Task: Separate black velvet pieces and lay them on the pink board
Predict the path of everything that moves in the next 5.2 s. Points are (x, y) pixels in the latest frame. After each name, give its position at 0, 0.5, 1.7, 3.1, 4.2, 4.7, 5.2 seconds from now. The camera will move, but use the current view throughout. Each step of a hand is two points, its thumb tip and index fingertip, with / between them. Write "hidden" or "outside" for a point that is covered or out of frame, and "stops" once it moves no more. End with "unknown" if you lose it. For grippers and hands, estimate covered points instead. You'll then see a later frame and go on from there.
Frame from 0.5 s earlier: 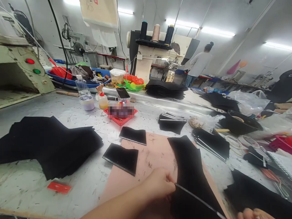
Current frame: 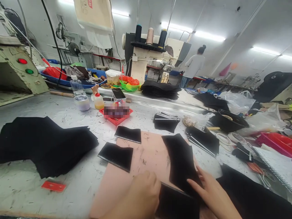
small black velvet piece: (179, 203) (177, 208) (180, 212) (180, 213) (181, 213) (187, 212) (160, 201)
large black velvet panel: (181, 159) (182, 165) (169, 164) (171, 163) (172, 162) stops
left hand: (157, 195)/(156, 198) (162, 207)/(158, 203) outside/(163, 204) outside/(161, 211) outside/(167, 207) outside/(185, 211) outside/(191, 212)
right hand: (193, 179)/(194, 169) (188, 174)/(188, 173) (173, 182)/(168, 169) (178, 178)/(174, 165) (178, 182)/(174, 166) (191, 183)/(184, 165) (189, 183)/(183, 166)

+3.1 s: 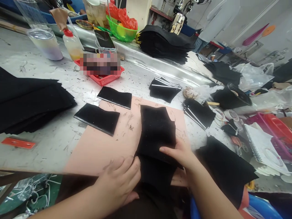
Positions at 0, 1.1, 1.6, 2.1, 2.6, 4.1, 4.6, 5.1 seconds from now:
small black velvet piece: (155, 172) (156, 172) (161, 171) (138, 162) (140, 159) hidden hidden hidden
large black velvet panel: (156, 131) (157, 130) (159, 129) (159, 129) (159, 130) outside hidden hidden
small black velvet piece: (97, 119) (97, 119) (97, 119) (97, 119) (97, 119) (97, 119) (136, 122) (143, 139)
left hand: (139, 193)/(138, 170) (145, 193)/(144, 167) (157, 202)/(161, 170) (162, 204)/(165, 170) (170, 206)/(180, 173) (25, 107)/(35, 96) (112, 126)/(120, 127) (135, 161)/(139, 160)
right hand: (160, 146)/(160, 133) (159, 148)/(159, 135) (172, 150)/(170, 134) (170, 150)/(168, 135) (165, 137)/(166, 129) unknown

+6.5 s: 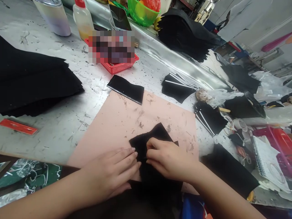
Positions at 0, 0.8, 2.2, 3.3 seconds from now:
large black velvet panel: (160, 181) (165, 181) (168, 176) (160, 162)
left hand: (130, 180)/(141, 165) (145, 175)/(151, 167) (159, 161)/(166, 151) (128, 163)/(128, 168)
right hand: (148, 160)/(150, 163) (161, 150)/(162, 152) (177, 140)/(179, 144) (174, 98)/(165, 98)

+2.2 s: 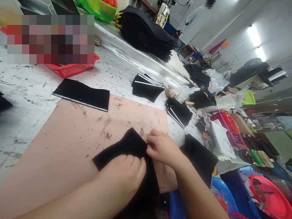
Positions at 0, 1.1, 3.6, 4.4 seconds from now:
small black velvet piece: (121, 149) (113, 157) (133, 193) (132, 202)
large black velvet panel: (144, 192) (129, 183) hidden hidden
large black velvet panel: hidden hidden (188, 155) (137, 145)
left hand: (133, 176)/(141, 161) (85, 202)/(85, 208) (104, 180)/(115, 159) outside/(116, 189)
right hand: (151, 146)/(153, 150) (138, 104)/(130, 105) (200, 147)/(189, 136) (142, 164)/(138, 145)

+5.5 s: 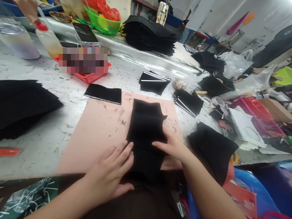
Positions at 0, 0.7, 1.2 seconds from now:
small black velvet piece: (146, 161) (152, 159) (129, 153)
left hand: (135, 184)/(134, 155) (149, 187)/(153, 160) (155, 187)/(156, 160)
right hand: (154, 141)/(151, 127) (164, 143)/(159, 125) (163, 143)/(158, 128)

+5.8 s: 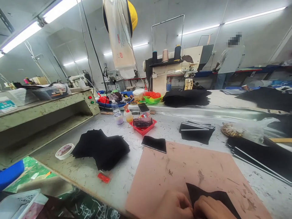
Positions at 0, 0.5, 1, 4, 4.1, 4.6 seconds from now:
left hand: (188, 213)/(190, 215) (189, 212)/(191, 215) (190, 211)/(189, 209) outside outside outside

